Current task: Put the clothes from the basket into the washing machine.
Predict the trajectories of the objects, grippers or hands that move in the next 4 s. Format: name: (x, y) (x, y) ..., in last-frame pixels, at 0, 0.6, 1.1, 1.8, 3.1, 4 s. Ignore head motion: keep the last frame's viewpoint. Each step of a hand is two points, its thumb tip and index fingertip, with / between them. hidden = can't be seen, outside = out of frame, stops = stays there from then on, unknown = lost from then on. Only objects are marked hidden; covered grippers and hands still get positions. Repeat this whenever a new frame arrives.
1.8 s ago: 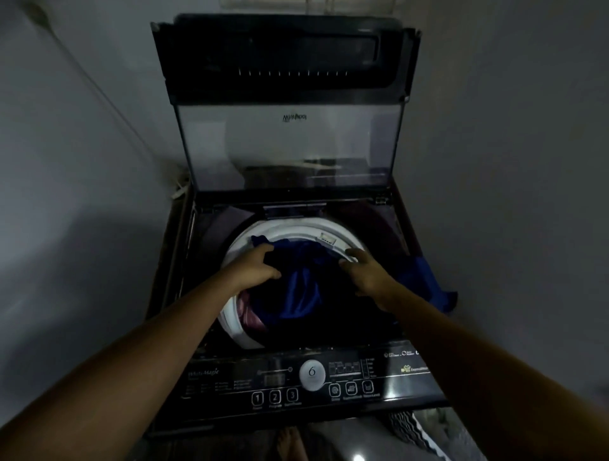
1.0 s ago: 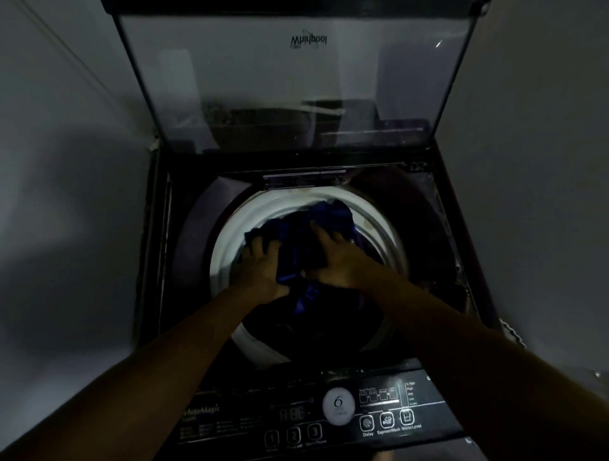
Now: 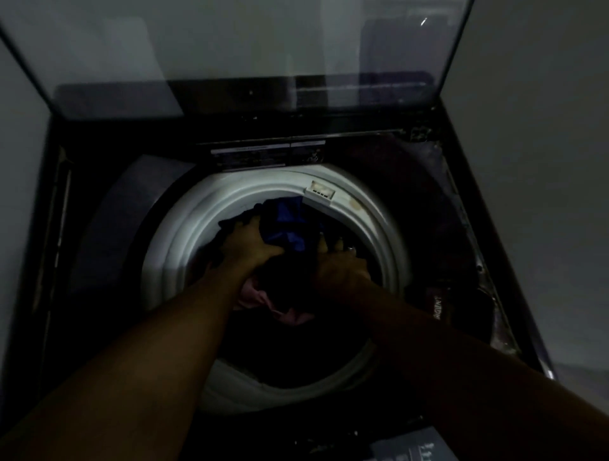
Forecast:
royal blue garment: (285, 233) (357, 293) (357, 293) (357, 293) (357, 293) hidden
off-white towel: hidden (455, 377) (455, 377) (436, 356) outside hidden
left hand: (293, 250)/(267, 217) (434, 201)/(432, 167) (570, 331)/(558, 297) (431, 366)/(421, 343) outside unknown
right hand: (312, 271)/(325, 239) (497, 246)/(483, 218) (597, 358)/(593, 325) (429, 369)/(439, 342) outside outside

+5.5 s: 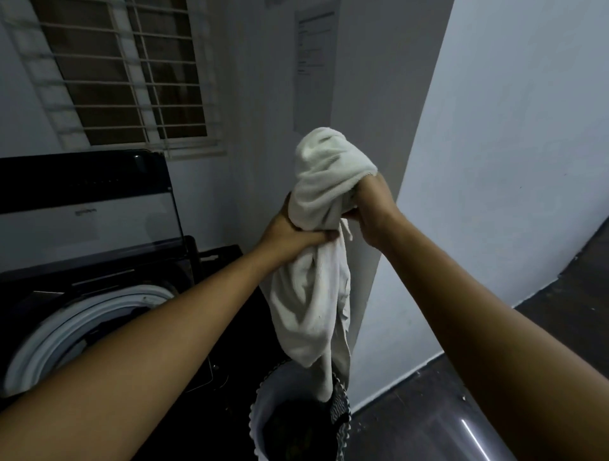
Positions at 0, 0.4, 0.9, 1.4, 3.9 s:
off-white towel: (316, 242) (317, 227) (298, 199) (163, 180) (101, 358)
left hand: (341, 234)/(319, 199) (324, 183)/(314, 180) (273, 159)/(282, 163) (164, 197)/(185, 203) (102, 364)/(101, 357)
right hand: (342, 172)/(331, 168) (321, 312)/(352, 255) (347, 250)/(338, 251) (263, 147)/(244, 148) (137, 340)/(145, 338)

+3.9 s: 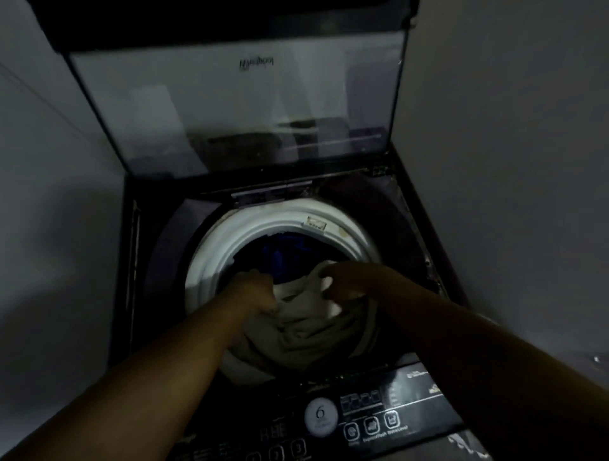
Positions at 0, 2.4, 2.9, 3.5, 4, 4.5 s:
off-white towel: (297, 323) hidden hidden (300, 363) stops
khaki brown garment: hidden (429, 376) (532, 359) outside (401, 307) (276, 285)
left hand: (282, 311)/(268, 291) (424, 354)/(411, 356) (513, 332)/(520, 345) outside (346, 239)/(343, 212) (231, 250)/(227, 225)
right hand: (327, 295)/(325, 285) (441, 365)/(435, 368) (565, 341)/(536, 341) outside (456, 240)/(455, 234) (336, 232)/(315, 232)

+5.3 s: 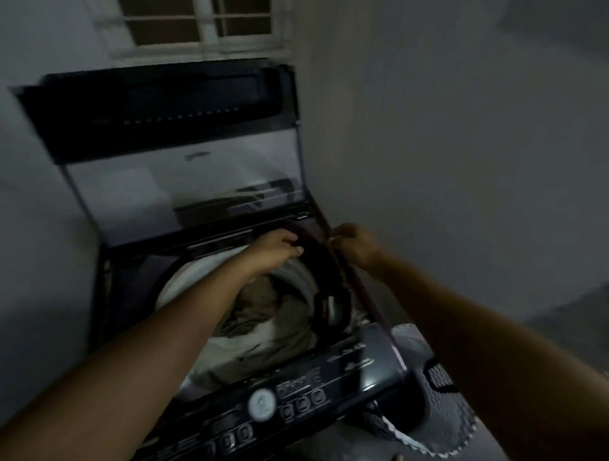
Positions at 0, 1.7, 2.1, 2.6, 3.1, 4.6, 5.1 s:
dark olive garment: hidden (382, 395) (390, 386) (386, 392) (425, 397) (301, 282) (223, 311)
left hand: (302, 250)/(299, 240) (375, 379)/(370, 378) (390, 382)/(387, 382) (384, 387)/(375, 380) (432, 369)/(429, 378) (243, 244)/(217, 214) (186, 307)/(184, 318)
right hand: (331, 241)/(331, 241) (391, 376)/(383, 376) (400, 370)/(393, 377) (400, 373)/(396, 379) (432, 380)/(426, 378) (338, 242)/(321, 239) (279, 277)/(268, 277)

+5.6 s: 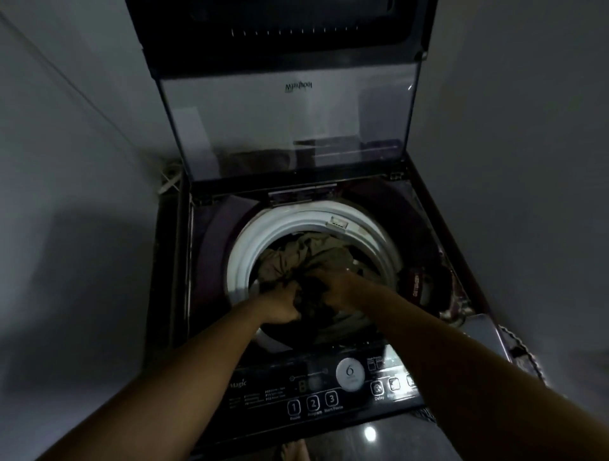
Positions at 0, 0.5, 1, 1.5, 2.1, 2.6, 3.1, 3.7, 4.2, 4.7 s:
dark olive garment: (309, 299) (327, 292) stops
navy striped shirt: (448, 380) (448, 380) (448, 380) (448, 380) (433, 366) (436, 371) (530, 382) outside outside outside
left hand: (302, 316)/(297, 288) (340, 261)/(343, 249) (579, 284)/(569, 269) (495, 356)/(485, 347) (430, 366)/(420, 352) (444, 363)/(428, 361) (514, 342)/(496, 355) outside outside unknown
right hand: (312, 297)/(310, 280) (380, 264)/(375, 251) (587, 297)/(573, 278) (511, 370)/(503, 357) (441, 376)/(450, 371) (456, 378)/(448, 381) (561, 375)/(548, 371) outside unknown

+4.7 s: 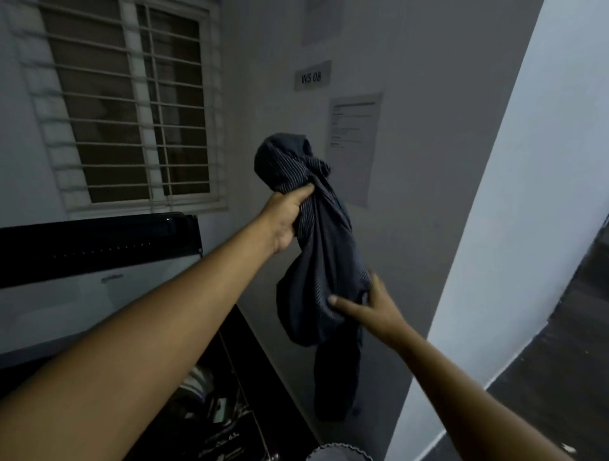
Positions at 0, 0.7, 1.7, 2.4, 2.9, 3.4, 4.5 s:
navy striped shirt: (319, 257) (174, 258) (104, 438) (149, 441) (143, 440) (137, 439) (102, 453)
left hand: (315, 187)/(319, 188) (147, 201)/(155, 216) (85, 440)/(76, 414) outside/(125, 422) unknown
right hand: (332, 299)/(354, 267) (236, 174)/(214, 190) (132, 408)/(138, 378) (178, 436)/(179, 429) unknown

